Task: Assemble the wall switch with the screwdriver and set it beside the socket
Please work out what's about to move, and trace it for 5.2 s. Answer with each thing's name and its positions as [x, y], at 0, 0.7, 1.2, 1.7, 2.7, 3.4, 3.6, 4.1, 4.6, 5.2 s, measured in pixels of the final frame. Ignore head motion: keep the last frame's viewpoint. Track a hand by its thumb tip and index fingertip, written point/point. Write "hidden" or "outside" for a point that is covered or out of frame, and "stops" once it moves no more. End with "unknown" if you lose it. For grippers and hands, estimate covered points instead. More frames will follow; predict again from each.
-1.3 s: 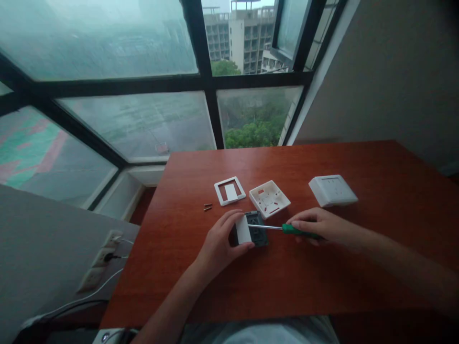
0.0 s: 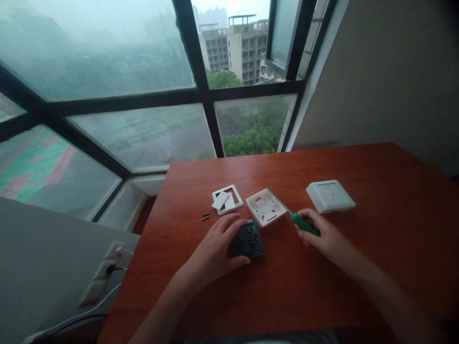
green-handled screwdriver: [296, 219] [277, 208] [280, 211] [279, 211] [277, 214] [277, 216] [277, 215] [276, 216] [276, 216] [278, 211]
dark grey switch module: [247, 241] [242, 225] [263, 219] [261, 220] [260, 220] [259, 220] [259, 221] [260, 221] [259, 222] [264, 226]
white switch back box: [266, 207] [264, 215] [266, 220] [264, 221] [262, 223] [261, 223] [261, 223] [261, 223] [260, 223] [265, 228]
left hand: [246, 262]/[248, 222] [241, 241]/[241, 209] [264, 237]/[266, 207] [263, 240]/[264, 208] [263, 239]/[265, 209] [263, 240]/[265, 211] [261, 239]/[265, 211] [261, 238]/[265, 212] [261, 239]/[263, 213] [266, 250]/[267, 217]
right hand: [298, 229]/[296, 222] [274, 215]/[272, 213] [277, 217]/[273, 219] [275, 220]/[271, 218] [271, 230]/[270, 220] [271, 237]/[267, 215] [271, 236]/[267, 214] [272, 236]/[268, 215] [271, 236]/[268, 218] [272, 224]/[269, 208]

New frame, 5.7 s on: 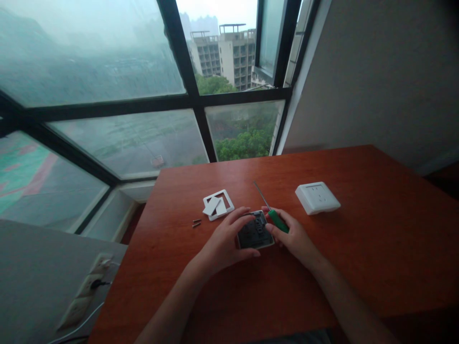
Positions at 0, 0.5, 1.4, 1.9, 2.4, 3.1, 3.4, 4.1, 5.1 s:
green-handled screwdriver: [272, 213] [276, 211] [276, 211] [278, 211] [271, 217] [281, 218] [281, 217] [269, 212] [271, 211]
small metal screw: [196, 221] [196, 221] [195, 222] [247, 227] [262, 226] hidden hidden hidden [268, 225]
left hand: [259, 256]/[257, 218] [198, 227]/[199, 218] [197, 220]/[199, 221] [244, 228]/[250, 227] [262, 233]/[261, 221] [260, 226]/[264, 227] [262, 227]/[265, 226] [264, 224]/[264, 226] [251, 251]/[251, 220]
right hand: [267, 224]/[264, 210] [273, 219]/[269, 217] [273, 219]/[270, 217] [274, 219]/[272, 215] [262, 231]/[263, 223] [276, 228]/[275, 222] [276, 227]/[274, 221] [268, 222]/[265, 219] [269, 220]/[269, 222]

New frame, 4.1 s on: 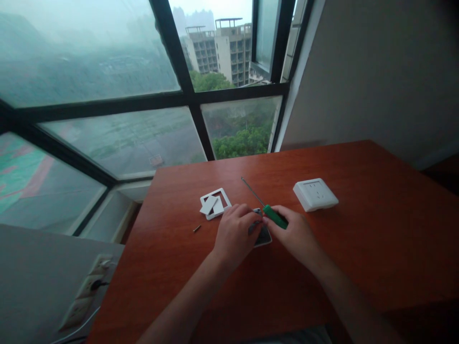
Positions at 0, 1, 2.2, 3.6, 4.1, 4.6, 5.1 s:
green-handled screwdriver: [267, 209] [269, 209] [263, 214] [298, 210] [295, 210] [294, 211] [280, 206]
left hand: [262, 222]/[261, 224] [249, 249]/[249, 218] stops
right hand: [266, 220]/[263, 216] [267, 218]/[267, 220] [263, 221]/[266, 224] [306, 203]/[308, 197] [300, 204]/[305, 199] [299, 205]/[303, 199] [279, 194]/[281, 184]

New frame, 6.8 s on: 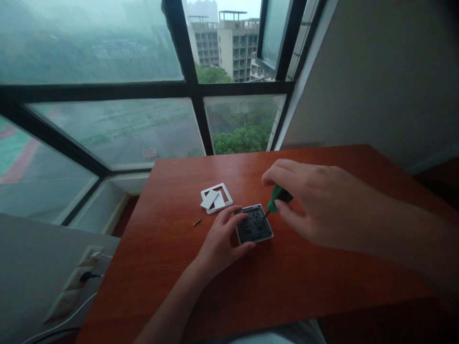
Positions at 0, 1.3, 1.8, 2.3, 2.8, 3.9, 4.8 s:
right hand: [274, 198]/[269, 190] [276, 192]/[284, 183] [273, 192]/[274, 184] [272, 190]/[280, 181] [275, 199]/[266, 193] [271, 202]/[264, 192] [278, 198]/[269, 186]

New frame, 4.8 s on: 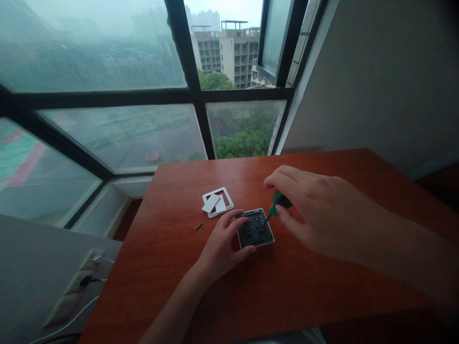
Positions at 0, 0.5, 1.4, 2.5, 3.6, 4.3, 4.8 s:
green-handled screwdriver: [274, 208] [275, 209] [288, 202] [274, 214] [270, 217] stops
small metal screw: [199, 226] [199, 226] [199, 226] [213, 226] [244, 225] stops
left hand: [251, 247]/[251, 221] [252, 248]/[251, 221] [252, 250]/[251, 221] [207, 230]/[208, 231] [239, 227]/[238, 230] [241, 228]/[242, 229] [237, 230]/[243, 230]
right hand: [279, 203]/[270, 190] [278, 204]/[269, 191] [291, 191]/[307, 192] [275, 219]/[274, 221] [271, 224]/[270, 224] stops

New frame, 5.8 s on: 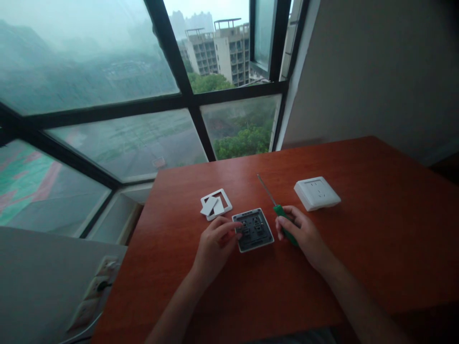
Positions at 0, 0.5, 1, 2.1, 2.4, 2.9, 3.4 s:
green-handled screwdriver: [278, 209] [264, 207] [277, 214] [255, 216] [248, 208] [241, 209] [245, 207]
left hand: [238, 234]/[243, 226] [255, 260]/[242, 215] [253, 255]/[242, 213] stops
right hand: [280, 217]/[278, 217] [277, 220]/[264, 207] [284, 207]/[288, 198] [255, 210]/[260, 202] [238, 214]/[249, 205] [236, 207]/[243, 199] [244, 208]/[244, 199]

